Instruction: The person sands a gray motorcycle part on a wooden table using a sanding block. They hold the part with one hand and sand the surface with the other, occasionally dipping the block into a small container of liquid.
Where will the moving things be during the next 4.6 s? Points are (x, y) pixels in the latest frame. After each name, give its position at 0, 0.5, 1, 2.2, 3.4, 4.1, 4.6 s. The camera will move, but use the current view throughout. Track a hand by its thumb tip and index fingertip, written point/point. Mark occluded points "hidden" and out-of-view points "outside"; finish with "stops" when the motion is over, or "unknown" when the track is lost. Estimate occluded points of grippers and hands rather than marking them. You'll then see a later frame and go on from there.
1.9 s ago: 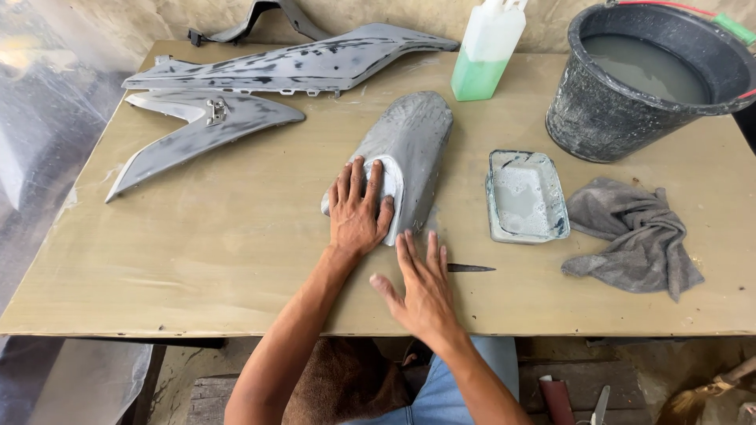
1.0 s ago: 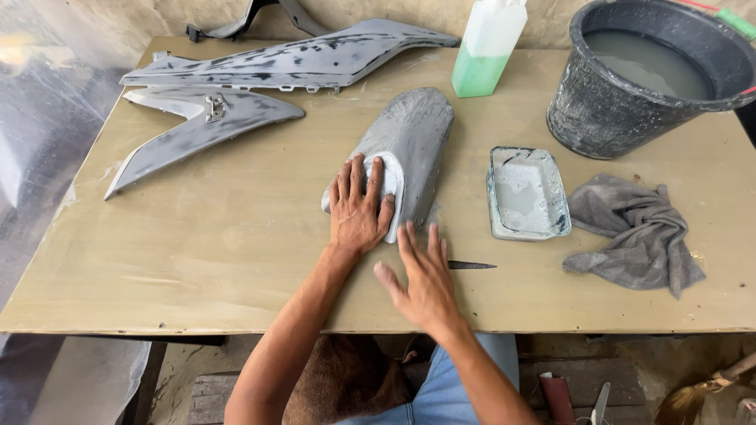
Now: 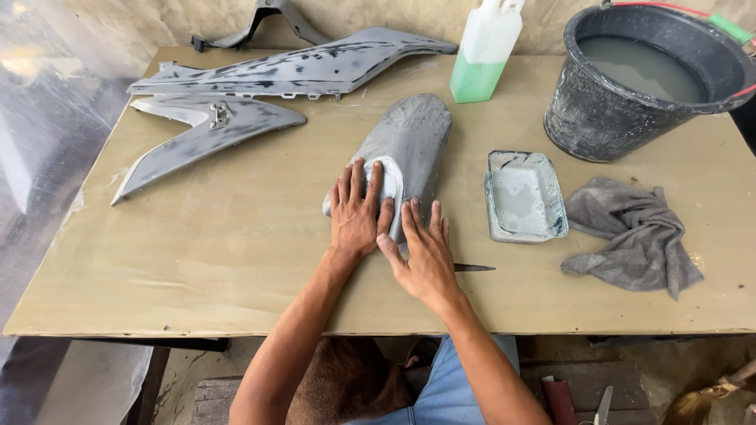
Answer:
right hand: (380, 239)/(405, 207) (380, 250)/(404, 213) (378, 261)/(400, 223) (382, 254)/(404, 214) (373, 276)/(397, 232) (380, 251)/(406, 217) (386, 248)/(411, 218)

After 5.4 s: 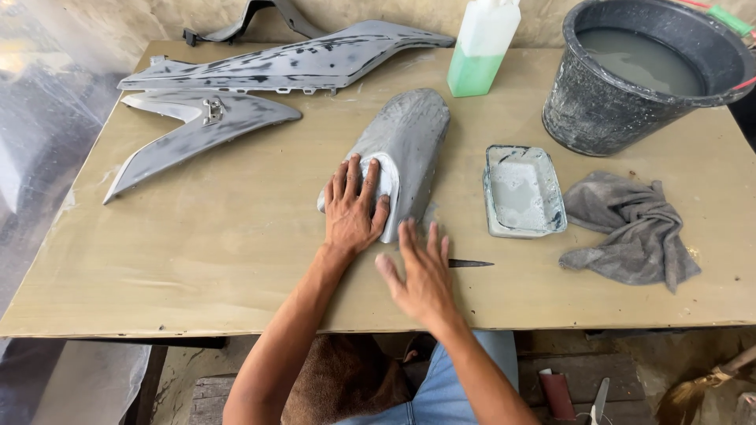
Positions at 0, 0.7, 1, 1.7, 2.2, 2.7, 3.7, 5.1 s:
small piece of sandpaper: (405, 223) (396, 238) (403, 225) (418, 200) (401, 224) (391, 230) (409, 199) (392, 223)
right hand: (379, 260)/(403, 226) (369, 286)/(390, 243) (370, 278)/(390, 226) (450, 227)/(409, 210) (425, 245)/(388, 233) (425, 243)/(385, 237) (419, 218)/(406, 208) (400, 232)/(388, 229)

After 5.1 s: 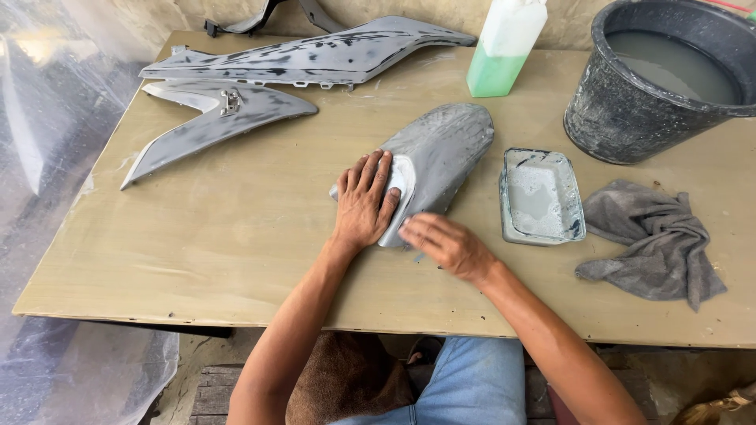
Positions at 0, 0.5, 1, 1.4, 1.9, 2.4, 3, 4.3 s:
small piece of sandpaper: (405, 226) (417, 205) (397, 237) (391, 244) (400, 231) (410, 213) hidden hidden
right hand: (412, 235)/(401, 231) (421, 222)/(412, 215) (401, 250)/(397, 247) (395, 258)/(389, 254) (402, 245)/(396, 240) (413, 228)/(401, 221) (410, 237)/(400, 236) (413, 236)/(402, 232)

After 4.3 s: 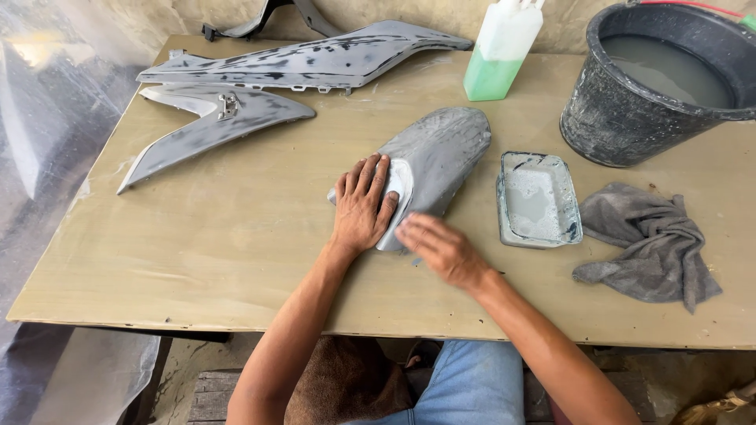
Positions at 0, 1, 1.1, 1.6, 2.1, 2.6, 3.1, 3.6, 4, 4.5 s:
small piece of sandpaper: hidden hidden hidden (397, 241) (428, 202) (400, 233) (402, 230) (403, 228) (405, 226) (433, 198)
right hand: (410, 238)/(399, 235) (421, 230)/(410, 226) (416, 234)/(406, 228) (403, 254)/(395, 251) (435, 215)/(423, 207) (410, 246)/(394, 242) (435, 220)/(420, 216) (422, 232)/(410, 232) (410, 242)/(399, 237) (440, 213)/(427, 200)

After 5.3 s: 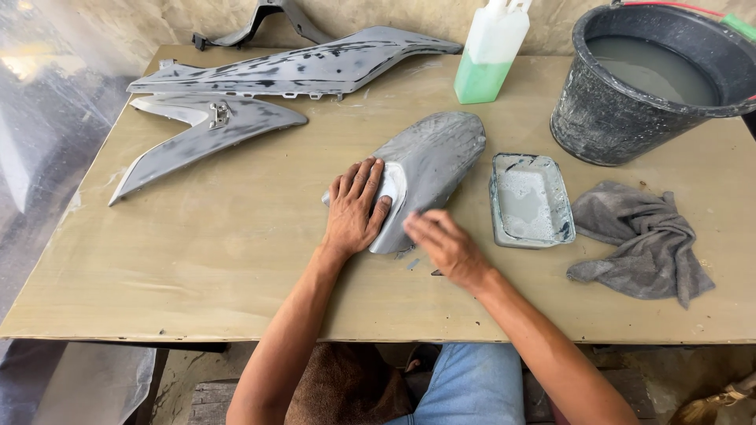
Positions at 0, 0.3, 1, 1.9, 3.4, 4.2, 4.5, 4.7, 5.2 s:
small piece of sandpaper: (410, 220) (416, 210) (401, 231) (408, 209) (395, 236) (422, 209) (417, 206) (394, 235) (396, 233)
right hand: (423, 231)/(406, 228) (427, 225)/(411, 221) (408, 245)/(397, 241) (419, 225)/(400, 218) (399, 252)/(387, 249) (427, 217)/(418, 213) (422, 221)/(411, 211) (400, 249)/(391, 243) (402, 247)/(389, 240)

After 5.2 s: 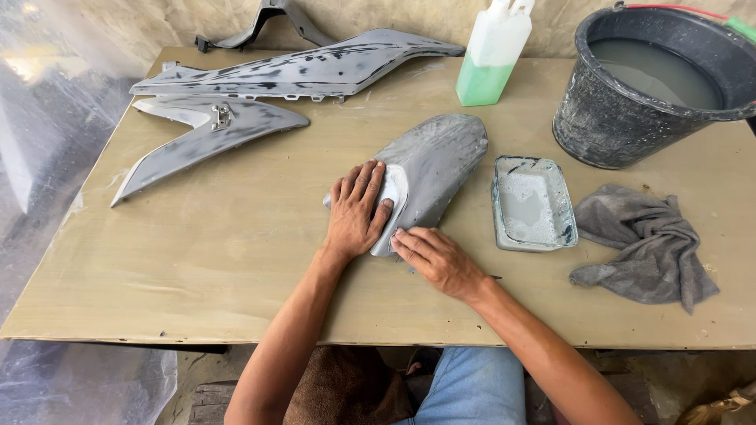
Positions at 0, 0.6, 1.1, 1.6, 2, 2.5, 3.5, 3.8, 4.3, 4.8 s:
small piece of sandpaper: (398, 235) (418, 202) (407, 227) (421, 204) (415, 215) (396, 242) (389, 250) (391, 246) (409, 240) (401, 250)
right hand: (404, 248)/(391, 242) (428, 220)/(411, 209) (422, 248)/(395, 242) (446, 230)/(412, 209) (438, 231)/(404, 221) (405, 251)/(394, 246) (394, 264)/(384, 256) (397, 258)/(390, 253) (413, 251)/(408, 250) (406, 261)/(400, 259)

